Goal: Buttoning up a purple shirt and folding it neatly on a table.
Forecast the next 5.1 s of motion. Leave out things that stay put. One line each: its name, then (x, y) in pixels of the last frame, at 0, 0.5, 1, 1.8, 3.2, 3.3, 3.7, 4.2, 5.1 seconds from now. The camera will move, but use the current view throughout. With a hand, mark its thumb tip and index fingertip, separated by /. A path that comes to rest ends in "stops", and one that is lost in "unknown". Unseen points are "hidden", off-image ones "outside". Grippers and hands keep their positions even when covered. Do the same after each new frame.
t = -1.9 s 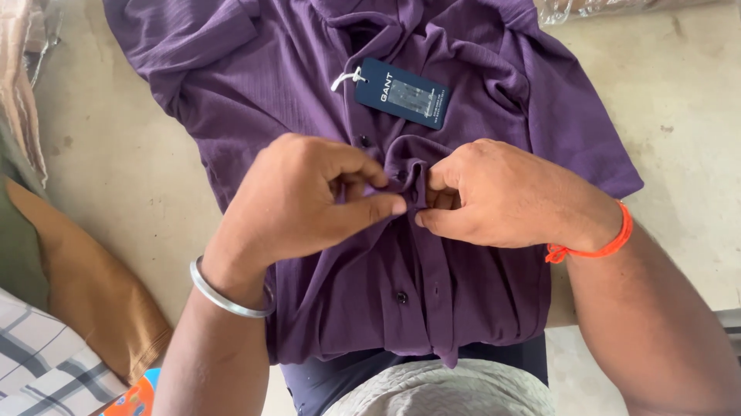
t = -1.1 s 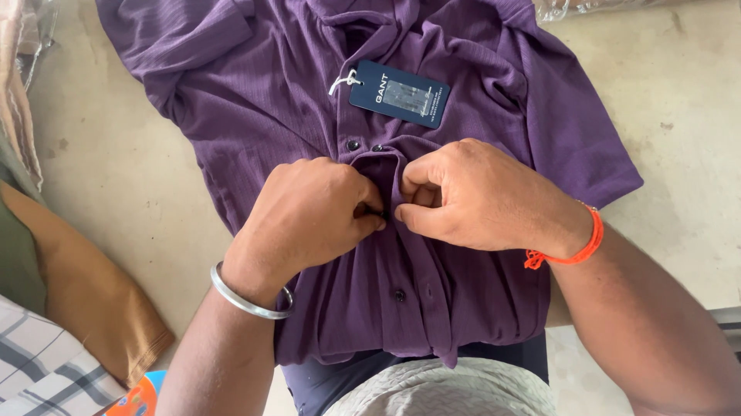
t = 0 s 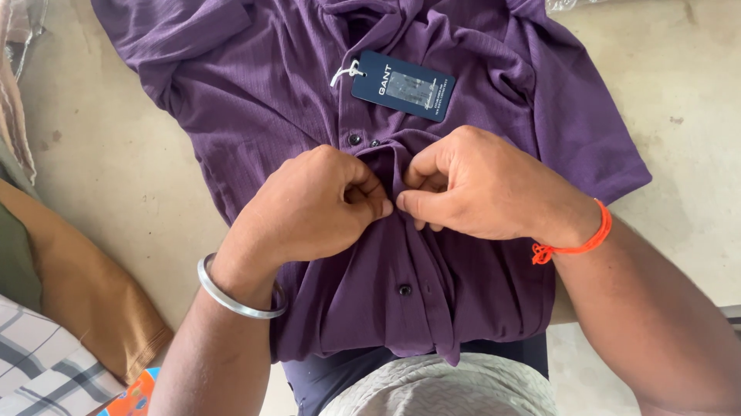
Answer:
left hand: (379, 207)/(378, 209) (383, 201)/(377, 205) (387, 181)/(384, 186) (392, 152)/(385, 157) (392, 149)/(385, 157) (395, 149)/(390, 157) (384, 129)/(387, 136) (382, 124)/(369, 101) (306, 84)/(324, 70)
right hand: (402, 202)/(414, 211) (409, 187)/(406, 207) (421, 192)/(415, 179) (420, 153)/(406, 142) (410, 151)/(409, 140) (417, 150)/(412, 139) (423, 136)/(430, 137) (431, 151)/(439, 144) (446, 161)/(439, 140)

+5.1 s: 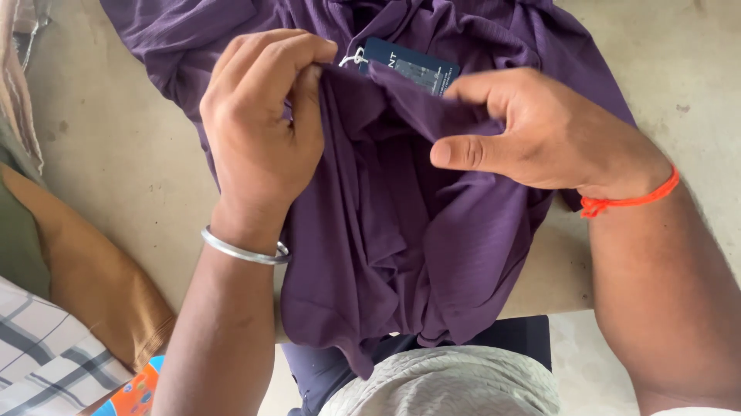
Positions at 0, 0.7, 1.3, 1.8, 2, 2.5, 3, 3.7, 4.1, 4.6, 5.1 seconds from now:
purple button-up shirt: (382, 156) (391, 146) (390, 152) (415, 166) (417, 185) (412, 162) (410, 166) (406, 173) (406, 163) (401, 168) (406, 177)
left hand: (306, 70)/(324, 55) (380, 156)/(343, 169) (349, 147)/(339, 124) (415, 165)/(414, 154) (425, 157)/(412, 127) (420, 130)/(403, 119) (415, 135)/(399, 123) (397, 140)/(398, 124) (403, 142)/(398, 119) (387, 131)/(371, 115) (401, 150)/(391, 135)
right hand: (447, 150)/(441, 129) (448, 116)/(461, 106) (462, 107)/(463, 106) (437, 140)/(458, 133) (438, 134)/(458, 133) (463, 104)/(485, 113) (428, 153)/(446, 132) (422, 151)/(437, 138) (429, 124)/(445, 119) (415, 142)/(436, 145) (419, 134)/(438, 137)

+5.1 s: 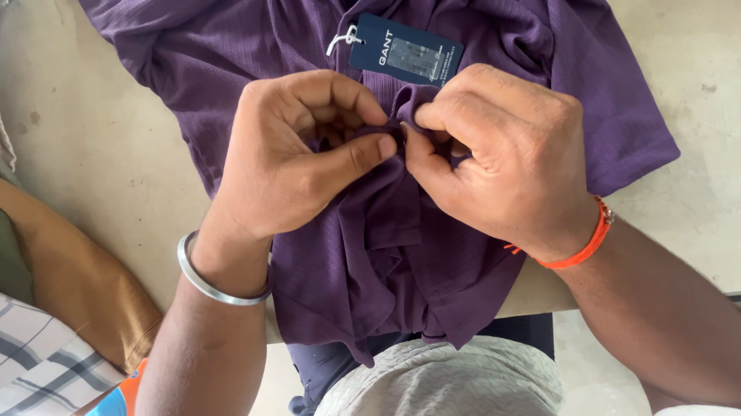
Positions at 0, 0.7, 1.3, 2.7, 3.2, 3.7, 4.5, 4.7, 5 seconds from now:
purple button-up shirt: (394, 168) (387, 157) (392, 154) (395, 147) (393, 157) (392, 170) (395, 169) (395, 166) (397, 158)
left hand: (389, 138)/(377, 123) (384, 132)/(371, 120) (390, 132)/(376, 96) (394, 113)/(384, 92) (401, 136)/(401, 81) (407, 160)/(404, 113) (415, 139)/(379, 117) (411, 137)/(381, 119) (406, 138)/(386, 119)
right hand: (406, 121)/(426, 124) (406, 132)/(421, 122) (410, 124)/(415, 125) (435, 111)/(406, 107) (412, 127)/(412, 126) (416, 146)/(402, 134) (388, 149)/(414, 118) (390, 153)/(416, 121) (409, 122)/(414, 107)

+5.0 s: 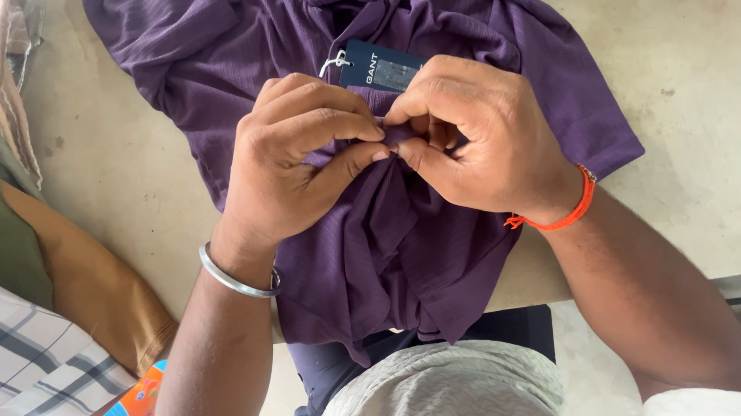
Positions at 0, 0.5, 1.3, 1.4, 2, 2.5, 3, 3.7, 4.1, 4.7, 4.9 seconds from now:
purple button-up shirt: (384, 171) (384, 169) (385, 166) (389, 169) (391, 171) (386, 164) (375, 154) (370, 143) stops
left hand: (391, 153)/(373, 137) (377, 147)/(368, 142) (386, 149)/(378, 108) (387, 151)/(385, 100) (388, 157)/(381, 126) (372, 150)/(375, 112) (322, 101)/(329, 70) (253, 75)/(244, 19) (349, 205)/(346, 166) (318, 200)/(317, 184) (289, 226)/(284, 213)
right hand: (394, 138)/(398, 125) (399, 146)/(397, 129) (402, 116)/(406, 109) (402, 114)/(406, 106) (405, 120)/(406, 114) (400, 131)/(400, 127) (428, 121)/(411, 101) (492, 68)/(483, 55) (402, 153)/(421, 123) (515, 103)/(498, 102) (562, 78)/(531, 79)

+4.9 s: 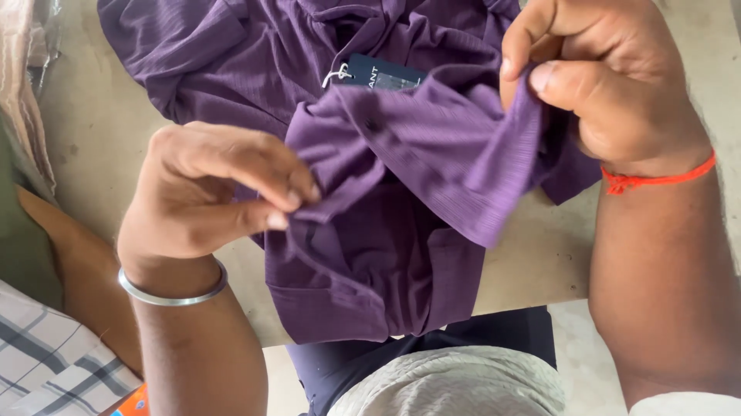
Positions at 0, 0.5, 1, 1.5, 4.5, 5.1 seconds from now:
purple button-up shirt: (370, 150) (372, 159) (362, 131) (384, 264) outside (366, 61)
left hand: (292, 226)/(288, 214) (306, 152)/(299, 107) (271, 112)/(222, 56) (249, 280)/(188, 219) unknown
right hand: (553, 87)/(523, 88) (455, 96)/(453, 75) (410, 121)/(418, 40) (525, 287)/(537, 200) unknown

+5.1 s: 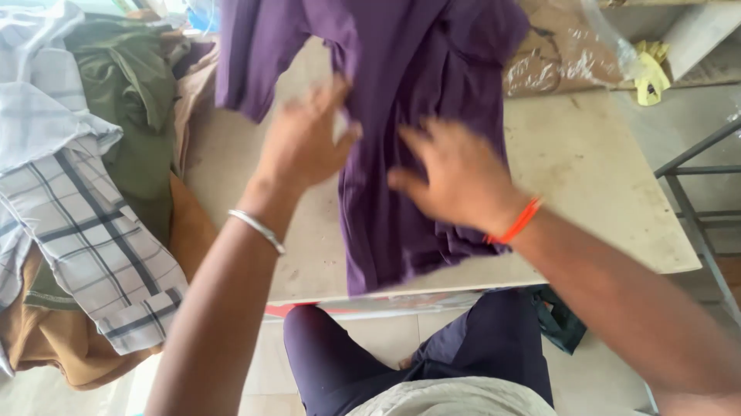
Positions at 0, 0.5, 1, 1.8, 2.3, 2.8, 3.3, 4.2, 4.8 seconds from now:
purple button-up shirt: (388, 116) (395, 162) (402, 186) (423, 215) (425, 208) (418, 214) (432, 205) (440, 200) (434, 184)
left hand: (357, 130)/(343, 78) (304, 247)/(305, 203) (312, 199)/(309, 160) (353, 181)/(351, 151) (317, 145)/(281, 106) (310, 117)/(279, 78) (324, 85)/(294, 61) (360, 84)/(351, 81) unknown
right hand: (395, 176)/(406, 127) (453, 278)/(449, 222) (569, 233)/(580, 208) (556, 182)/(584, 164) (527, 186)/(544, 142) (524, 168)/(533, 130) (527, 170)/(534, 133) (521, 172)/(528, 137) (526, 168)/(541, 128)

